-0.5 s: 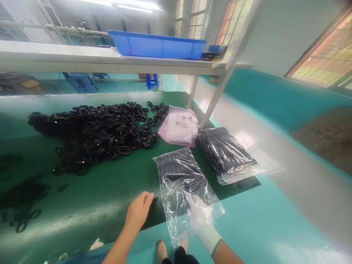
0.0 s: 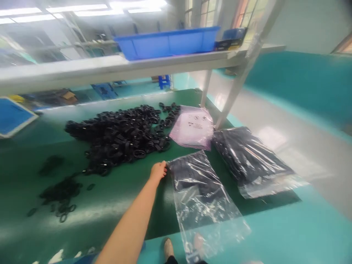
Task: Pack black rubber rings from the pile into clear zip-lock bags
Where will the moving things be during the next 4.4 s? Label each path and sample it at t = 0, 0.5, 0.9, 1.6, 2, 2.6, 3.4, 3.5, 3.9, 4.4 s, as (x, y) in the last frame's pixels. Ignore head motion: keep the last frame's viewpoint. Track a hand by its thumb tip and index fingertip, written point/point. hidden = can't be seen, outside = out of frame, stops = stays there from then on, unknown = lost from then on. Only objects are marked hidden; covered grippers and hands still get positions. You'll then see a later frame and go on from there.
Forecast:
clear zip-lock bag partly filled with black rings: (202, 197) (191, 191) stops
stack of black rubber rings: hidden hidden (124, 180) (110, 177) (100, 191) (140, 174) (135, 176) stops
small bundle of black rubber rings: hidden hidden hidden hidden hidden (121, 183) (106, 190) (107, 191) (106, 192) (103, 197)
left hand: (167, 165)/(169, 171) (127, 169)/(128, 166) (119, 188)/(123, 188) (112, 178)/(122, 170) (106, 185)/(116, 181) (115, 189)/(117, 184) (105, 190)/(115, 181) (105, 190)/(116, 182) (107, 188)/(117, 182) (103, 186)/(109, 188)

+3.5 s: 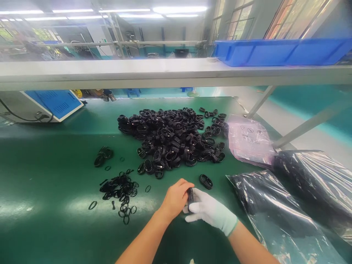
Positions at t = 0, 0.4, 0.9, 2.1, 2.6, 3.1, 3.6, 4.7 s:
stack of black rubber rings: (206, 181) (206, 181) (206, 181) (206, 181) (206, 181) (203, 179) (197, 190) (196, 194)
small bundle of black rubber rings: (190, 197) (190, 198) (186, 202) (189, 205) (188, 203) (176, 199) (178, 200) (189, 194)
left hand: (183, 193)/(194, 187) (183, 191)/(193, 187) (186, 190)/(187, 192) (185, 197)/(186, 200) (179, 195)/(188, 193) (172, 191)/(179, 191) (181, 187)/(184, 183) (190, 208)/(188, 184)
right hand: (194, 209)/(187, 196) (190, 205)/(185, 196) (194, 192)/(181, 200) (189, 209)/(184, 202) (190, 200)/(183, 201) (205, 183)/(206, 177) (208, 191)/(196, 181) (196, 197)/(195, 184)

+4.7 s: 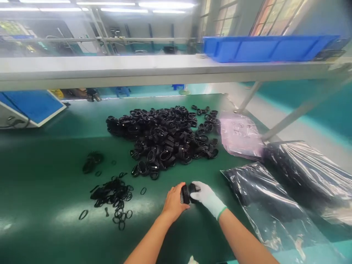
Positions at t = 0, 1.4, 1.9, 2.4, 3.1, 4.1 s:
stack of black rubber rings: (193, 192) (198, 195) (196, 179) (198, 186) (191, 193) (191, 192)
left hand: (188, 207)/(185, 183) (189, 187)/(187, 174) unknown
right hand: (193, 195)/(191, 183) (195, 194)/(196, 190) (186, 191)/(193, 176) (190, 193)/(195, 184) (192, 194)/(193, 189) (195, 189)/(192, 185)

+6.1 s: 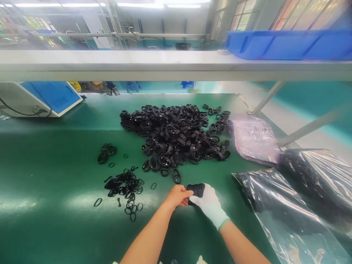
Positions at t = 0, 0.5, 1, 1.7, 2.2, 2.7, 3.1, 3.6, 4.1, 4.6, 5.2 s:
clear zip-lock bag partly filled with black rings: (283, 213) (283, 213) (283, 213) (283, 213) (283, 213) (283, 213) (283, 213) (283, 213) (283, 213) (297, 213) (308, 219)
stack of black rubber rings: (196, 193) (196, 194) (194, 193) (196, 196) (195, 197) (194, 195) (193, 186) (196, 192) outside outside (317, 254)
small bundle of black rubber rings: (176, 176) (179, 181) (187, 195) hidden hidden hidden hidden hidden hidden hidden hidden
left hand: (193, 192)/(189, 197) (177, 186)/(179, 185) (189, 191)/(185, 194) (190, 216)/(187, 188) (191, 213)/(188, 190) (186, 210)/(187, 190) (189, 198)/(186, 184) (188, 209)/(183, 190) outside outside outside
right hand: (194, 197)/(202, 187) (194, 198)/(201, 188) (194, 197)/(201, 188) (193, 200)/(206, 183) (190, 204)/(206, 183) (190, 203)/(205, 184) (189, 197)/(203, 178) (196, 200)/(205, 183) outside outside outside/(309, 227)

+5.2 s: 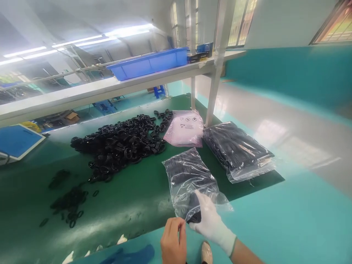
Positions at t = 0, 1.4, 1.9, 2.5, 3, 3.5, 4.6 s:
stack of black rubber rings: (194, 208) (184, 194) (182, 194) (182, 183) (185, 177) hidden hidden
left hand: (182, 226)/(185, 226) (173, 214)/(177, 204) (182, 233)/(188, 228) (174, 180)/(178, 182) (186, 170)/(188, 171) (181, 214)/(185, 227) (181, 214)/(186, 227)
right hand: (195, 223)/(196, 191) (181, 204)/(194, 185) (176, 200)/(193, 185) (191, 191)/(189, 185) (193, 186)/(191, 186) (187, 198)/(184, 196) (178, 200)/(173, 198)

